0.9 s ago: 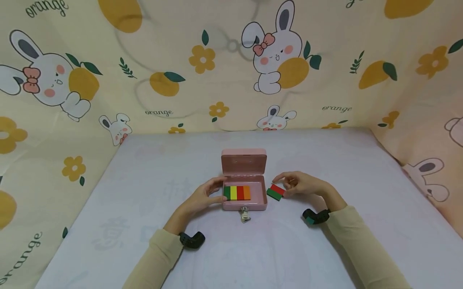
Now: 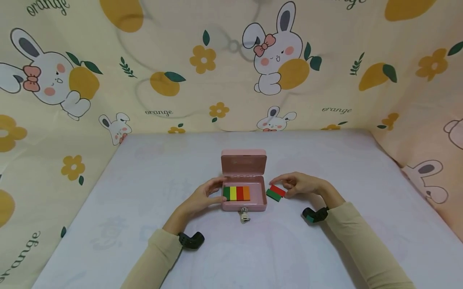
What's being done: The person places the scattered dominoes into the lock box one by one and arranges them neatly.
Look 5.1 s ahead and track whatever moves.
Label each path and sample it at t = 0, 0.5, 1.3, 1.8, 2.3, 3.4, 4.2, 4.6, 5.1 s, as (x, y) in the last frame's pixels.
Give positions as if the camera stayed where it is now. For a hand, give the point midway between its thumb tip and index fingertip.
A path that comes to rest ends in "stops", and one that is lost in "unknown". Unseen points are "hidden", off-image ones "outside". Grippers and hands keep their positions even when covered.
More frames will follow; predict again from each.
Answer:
red domino: (279, 190) (278, 191) (279, 188) (276, 183) (271, 183) (260, 185) (256, 188) (254, 190) (253, 191)
right hand: (283, 190) (284, 190) (286, 188) (284, 184) (278, 184) (267, 187) (262, 189) (260, 191) (259, 192)

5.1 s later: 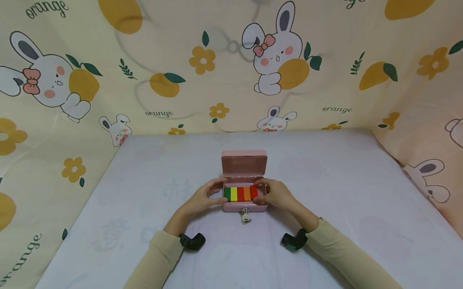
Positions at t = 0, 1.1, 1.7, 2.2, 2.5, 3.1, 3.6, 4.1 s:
right hand: (260, 193) (259, 193) (269, 187) (277, 190) (279, 190) (280, 195) stops

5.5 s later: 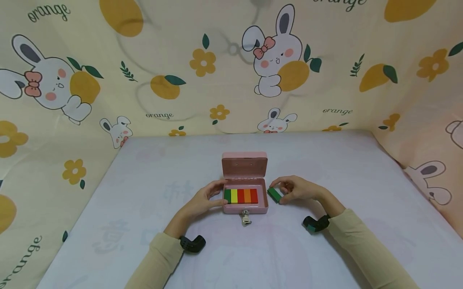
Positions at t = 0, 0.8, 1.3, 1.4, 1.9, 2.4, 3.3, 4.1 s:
green domino: (274, 194) (274, 193) (274, 192) (274, 192) (274, 190) (272, 188) (268, 188) (262, 190)
right hand: (282, 195) (282, 194) (281, 193) (281, 192) (281, 191) (280, 191) (275, 190) (269, 192)

